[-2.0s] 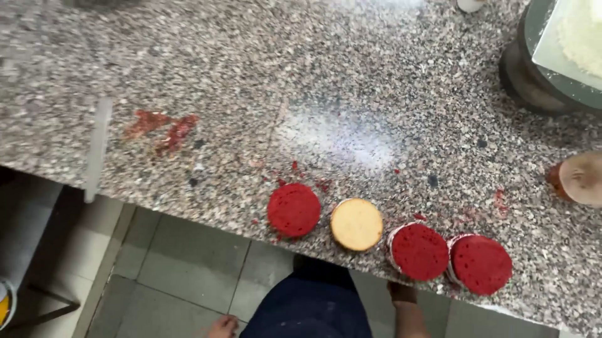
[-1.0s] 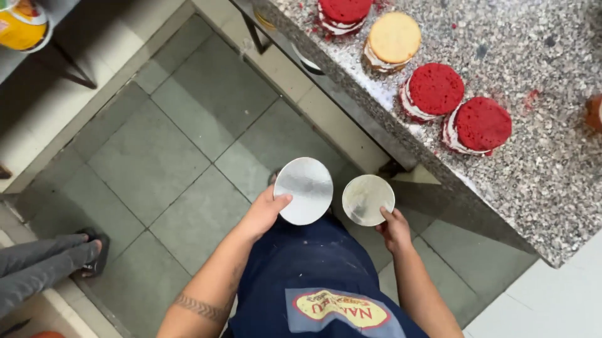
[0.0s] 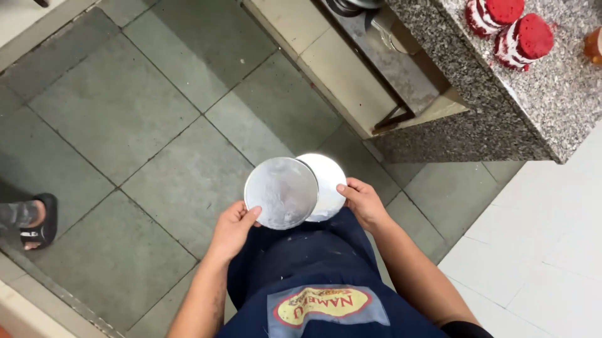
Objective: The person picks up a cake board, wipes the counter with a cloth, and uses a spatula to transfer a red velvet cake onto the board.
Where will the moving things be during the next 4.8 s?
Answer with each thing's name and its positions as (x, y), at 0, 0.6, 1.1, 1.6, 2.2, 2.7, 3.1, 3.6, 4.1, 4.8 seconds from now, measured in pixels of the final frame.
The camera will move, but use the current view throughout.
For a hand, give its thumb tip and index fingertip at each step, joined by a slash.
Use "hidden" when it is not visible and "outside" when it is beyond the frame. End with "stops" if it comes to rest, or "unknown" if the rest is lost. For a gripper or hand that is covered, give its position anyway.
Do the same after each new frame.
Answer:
stack of round silver cake boards: (280, 192) (269, 205) (289, 168) (307, 102) (298, 144) (282, 143) (264, 105) (274, 105) (280, 110) (300, 150)
round silver cake board: (325, 185) (310, 174) (323, 141) hidden hidden hidden hidden hidden hidden hidden
round silver cake board: hidden hidden hidden hidden (382, 34) (375, 42) (307, 83) (290, 92) hidden hidden
left hand: (258, 208)/(260, 210) (237, 224)/(244, 222) (261, 177)/(263, 179) (293, 111)/(295, 113) (288, 147)/(289, 153) (274, 148)/(275, 154) (252, 104)/(251, 106) (252, 110)/(252, 112) (264, 116)/(266, 121) (293, 152)/(295, 159)
right hand: (340, 184)/(334, 185) (328, 184)/(329, 183) (340, 155)/(339, 156) (344, 61)/(341, 68) (379, 39)/(390, 38) (364, 58)/(376, 41) (322, 79)/(322, 82) (306, 90)/(306, 94) (301, 101)/(298, 103) (368, 26)/(383, 15)

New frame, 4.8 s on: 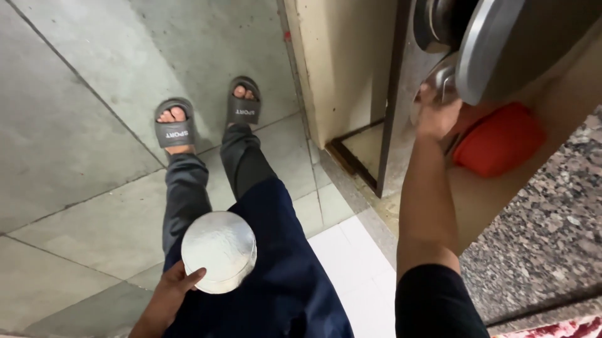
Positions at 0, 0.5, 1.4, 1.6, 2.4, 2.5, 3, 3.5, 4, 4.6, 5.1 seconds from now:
stack of round silver cake boards: (218, 252) (232, 248) (229, 242) (230, 241) (223, 242) (223, 242) (226, 241) (235, 235) (255, 237) (237, 237) (230, 233)
round silver cake board: hidden hidden hidden hidden hidden hidden (428, 125) (347, 170) (238, 206) hidden hidden
left hand: (205, 270)/(207, 260) (219, 266)/(219, 257) (219, 261)/(218, 255) (219, 262)/(220, 255) (213, 263)/(213, 263) (213, 263)/(213, 261) (215, 259)/(214, 256) (225, 254)/(222, 252) (231, 265)/(235, 251) (221, 261)/(225, 256) (216, 259)/(217, 256)
right hand: (430, 86)/(460, 84) (431, 153)/(422, 154) (507, 130)/(502, 112) (484, 108)/(472, 103) (496, 116)/(508, 115) (484, 113)/(497, 104) (409, 106)/(437, 101) (358, 197)/(353, 190) (293, 247)/(277, 247) (432, 103)/(448, 97) (488, 115)/(512, 113)

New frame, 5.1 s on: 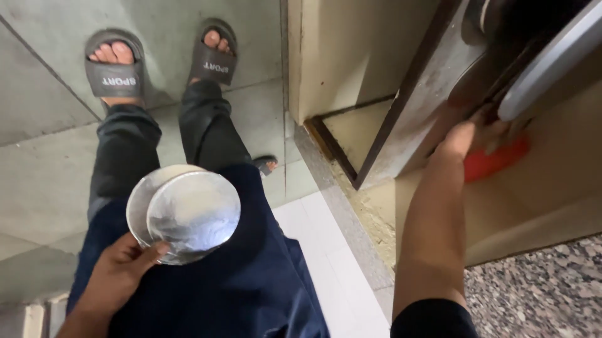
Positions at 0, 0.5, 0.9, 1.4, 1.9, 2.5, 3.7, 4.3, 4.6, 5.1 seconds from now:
stack of round silver cake boards: (184, 213) (187, 211) (181, 221) (154, 250) outside outside outside hidden hidden hidden
round brown cardboard cake board: hidden (485, 107) (399, 136) (487, 182) hidden hidden hidden hidden hidden hidden
left hand: (165, 245)/(166, 240) (167, 243)/(167, 241) (159, 253)/(163, 242) (128, 289)/(128, 279) outside outside outside unknown
right hand: (488, 109)/(511, 112) (467, 111)/(482, 101) (395, 171)/(408, 155) (376, 229)/(357, 223) outside outside outside unknown

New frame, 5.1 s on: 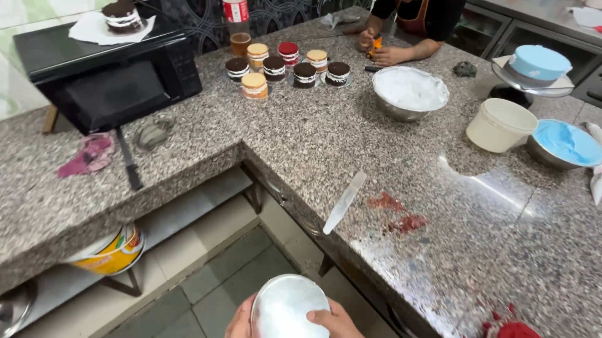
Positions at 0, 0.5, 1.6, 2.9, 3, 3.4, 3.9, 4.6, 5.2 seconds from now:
stack of round silver cake boards: (290, 308) (281, 210) (292, 185) (302, 180) (300, 179) (291, 180) (291, 177) (273, 170) (283, 186)
long metal spatula: (344, 202) (344, 202) (344, 202) (344, 202) (344, 202) (344, 202) (351, 200) (361, 177) (344, 192)
left hand: (243, 301)/(252, 290) (250, 208)/(270, 206) (270, 160)/(284, 170) (278, 170)/(291, 175) (275, 170)/(289, 175) (267, 175)/(280, 179) (268, 170)/(283, 176) (252, 161)/(268, 169) (261, 175)/(276, 181)
right hand: (313, 309)/(304, 296) (319, 197)/(289, 200) (321, 194)/(312, 191) unknown

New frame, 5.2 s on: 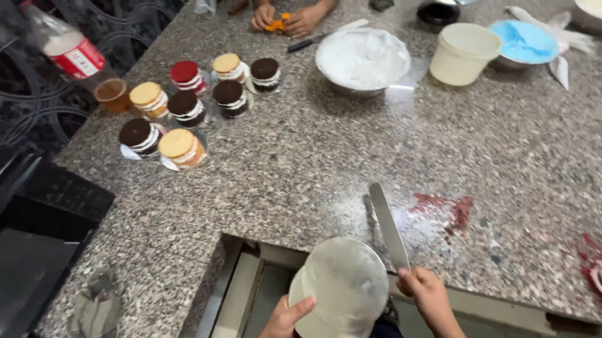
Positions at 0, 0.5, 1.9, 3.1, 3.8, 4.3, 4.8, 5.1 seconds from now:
stack of round silver cake boards: (340, 287) (429, 303) (482, 276) (449, 248) (353, 230) (306, 231) (256, 190) (236, 169)
long metal spatula: (389, 230) outside outside (598, 214) (450, 244) (447, 243) (428, 217) (428, 210)
small red velvet layer cake: (596, 279) (596, 279) outside (459, 217) (342, 194) (290, 199) (245, 169) (227, 141)
left hand: (311, 297)/(323, 281) (412, 305)/(404, 295) (467, 281)/(461, 270) (442, 244)/(443, 238) (339, 230)/(338, 224) (295, 235)/(287, 224) (245, 191)/(245, 188) (226, 168)/(228, 167)
right hand: (404, 272)/(406, 284) (527, 311)/(518, 296) outside (512, 294)/(513, 305) (436, 262)/(426, 241) (464, 284)/(455, 273) (452, 292)/(449, 276) (458, 300)/(456, 281)

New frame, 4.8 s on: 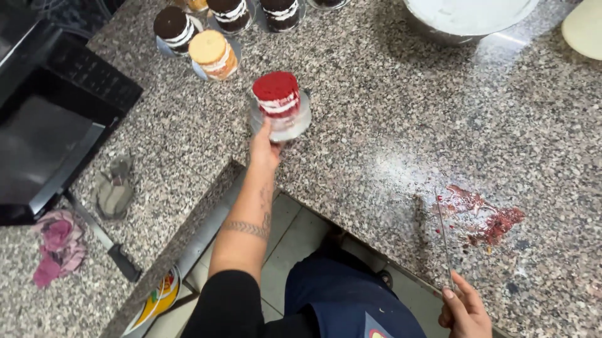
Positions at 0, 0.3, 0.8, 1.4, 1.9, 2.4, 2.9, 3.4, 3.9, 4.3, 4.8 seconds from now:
stack of round silver cake boards: (281, 122) (268, 92) (266, 92) (374, 220) (381, 289) (366, 238) (337, 226) (400, 233) (362, 215) (368, 228) (396, 316)
round silver cake board: hidden (270, 74) (264, 60) stops
long metal spatula: (444, 239) (454, 242) (453, 242) (504, 253) (460, 221) (427, 197) (399, 170) (463, 206) (431, 174) (447, 205) outside
small red velvet layer cake: (277, 95) (266, 56) (260, 44) stops
grey-green cloth: (114, 188) (114, 188) (114, 188) (114, 188) (114, 188) (110, 164) (207, 90) (185, 125) (253, 89) (292, 67) (312, 24)
left hand: (269, 120)/(271, 116) (257, 88)/(260, 88) (253, 94)/(256, 94) (350, 220)/(355, 211) (339, 284)/(346, 268) (120, 165)/(101, 153) (214, 91)/(202, 82) (201, 125)/(189, 114) (254, 104)/(253, 83) (306, 79)/(296, 55) (339, 26)/(329, 6)
right hand: (447, 294)/(452, 277) (451, 302)/(458, 283) (452, 299)/(459, 283) (471, 318)/(467, 285) unknown

